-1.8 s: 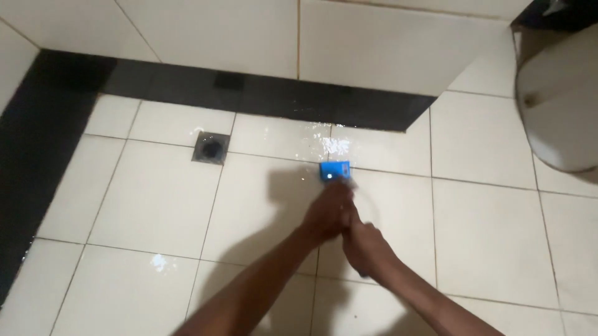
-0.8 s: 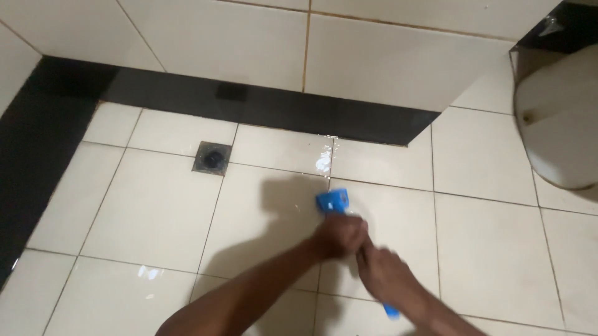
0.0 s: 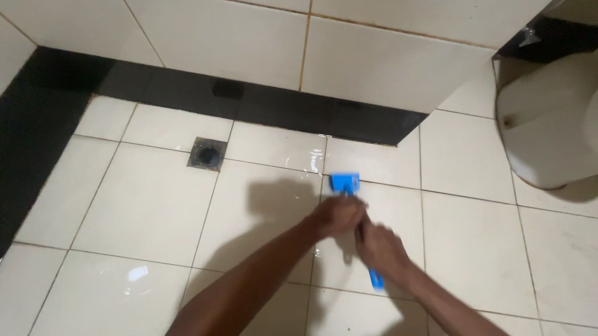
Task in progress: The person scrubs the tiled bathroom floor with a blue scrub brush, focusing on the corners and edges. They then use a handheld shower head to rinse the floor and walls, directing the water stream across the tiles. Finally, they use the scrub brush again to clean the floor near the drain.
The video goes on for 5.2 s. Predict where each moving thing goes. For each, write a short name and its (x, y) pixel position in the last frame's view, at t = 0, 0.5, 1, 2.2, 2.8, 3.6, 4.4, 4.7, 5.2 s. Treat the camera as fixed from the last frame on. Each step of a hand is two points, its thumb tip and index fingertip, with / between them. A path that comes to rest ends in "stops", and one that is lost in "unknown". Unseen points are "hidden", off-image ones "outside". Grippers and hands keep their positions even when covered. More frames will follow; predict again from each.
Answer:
blue scrub brush: (360, 229) (355, 213) (351, 189) (357, 264) (356, 237) (347, 212) (342, 212) (352, 251) (345, 204)
left hand: (363, 209)/(365, 207) (358, 202)/(358, 193) (351, 184)/(355, 173) (358, 261)/(358, 245) (358, 223)/(356, 212) (349, 195)/(346, 189) (343, 190)/(338, 191) (355, 238)/(346, 237) (344, 184)/(340, 186)
right hand: (358, 227)/(361, 222) (353, 220)/(357, 213) (348, 192)/(352, 192) (356, 270)/(362, 268) (353, 238)/(357, 230) (344, 206)/(347, 197) (337, 208)/(341, 199) (352, 260)/(354, 249) (340, 204)/(344, 196)

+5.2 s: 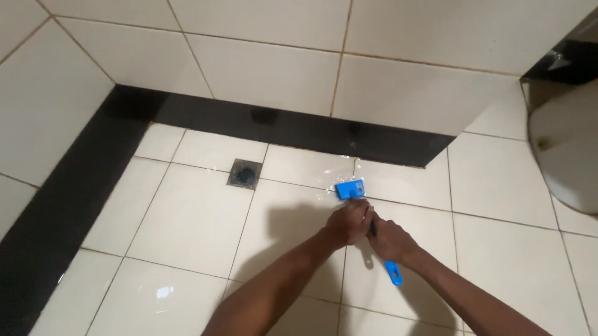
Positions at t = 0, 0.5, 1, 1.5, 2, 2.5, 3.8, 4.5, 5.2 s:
blue scrub brush: (372, 231) (375, 243) (366, 269) (371, 247) (372, 271) (372, 269) (367, 243) (360, 248) (362, 253)
left hand: (372, 210)/(367, 213) (378, 220)/(369, 228) (367, 251)/(359, 258) (372, 225)/(365, 233) (371, 250)/(368, 249) (373, 252)/(363, 258) (368, 221)/(364, 219) (361, 228)/(358, 228) (361, 226)/(357, 229)
right hand: (368, 231)/(372, 223) (371, 241)/(371, 232) (362, 271)/(365, 253) (372, 245)/(370, 234) (371, 276)/(374, 252) (367, 271)/(370, 252) (363, 238)/(367, 224) (354, 243)/(363, 229) (356, 249)/(362, 229)

